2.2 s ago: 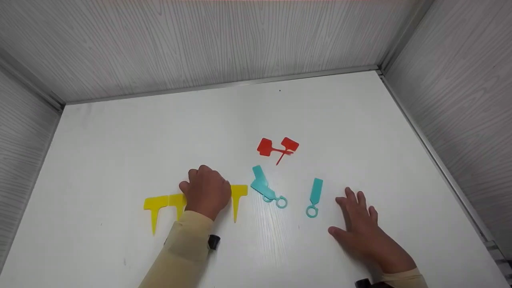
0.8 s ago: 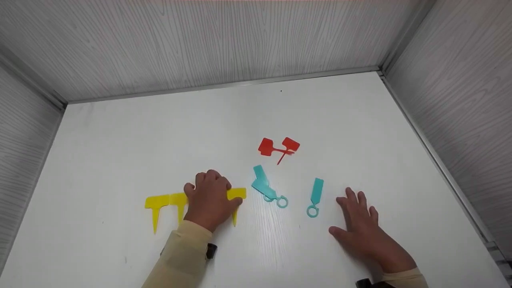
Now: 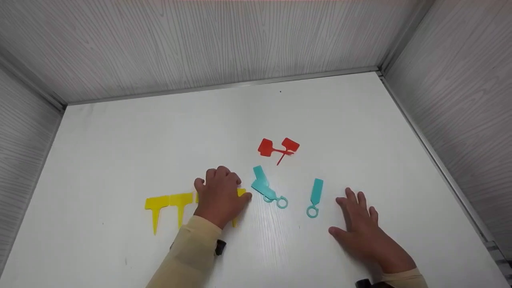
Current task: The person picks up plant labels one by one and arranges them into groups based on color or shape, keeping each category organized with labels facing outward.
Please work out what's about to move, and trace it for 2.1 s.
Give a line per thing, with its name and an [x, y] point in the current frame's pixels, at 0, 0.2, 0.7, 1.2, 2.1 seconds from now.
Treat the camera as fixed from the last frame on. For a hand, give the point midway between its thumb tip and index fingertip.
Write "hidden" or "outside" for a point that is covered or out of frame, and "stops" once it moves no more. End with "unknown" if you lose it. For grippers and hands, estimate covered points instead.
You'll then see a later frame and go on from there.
left hand: [242, 185] [248, 186] [268, 185] [271, 189] [261, 189]

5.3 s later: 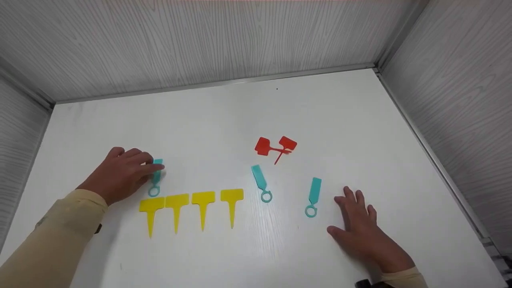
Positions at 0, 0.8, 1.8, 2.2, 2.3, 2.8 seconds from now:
teal ring plant tag: [261, 182] [261, 182] [261, 182] [263, 169] stops
left hand: [154, 171] [205, 169] [260, 178] [256, 181] stops

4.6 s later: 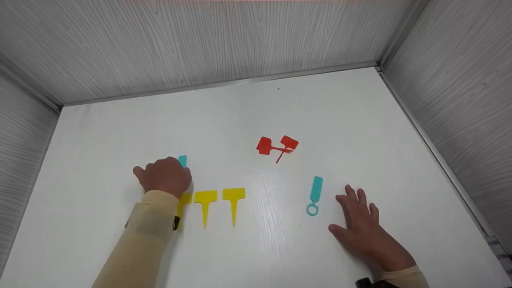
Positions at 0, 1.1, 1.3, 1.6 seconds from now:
left hand: [176, 172] [178, 172] [183, 170] [205, 168]

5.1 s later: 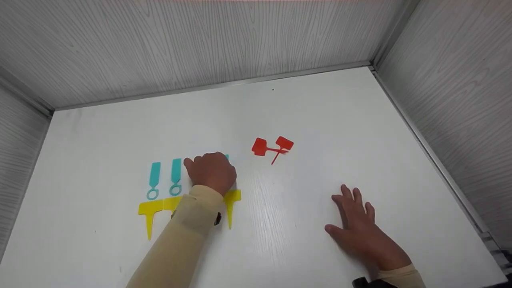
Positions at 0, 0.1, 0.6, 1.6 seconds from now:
teal ring plant tag: hidden [222, 159] [207, 163] [205, 160]

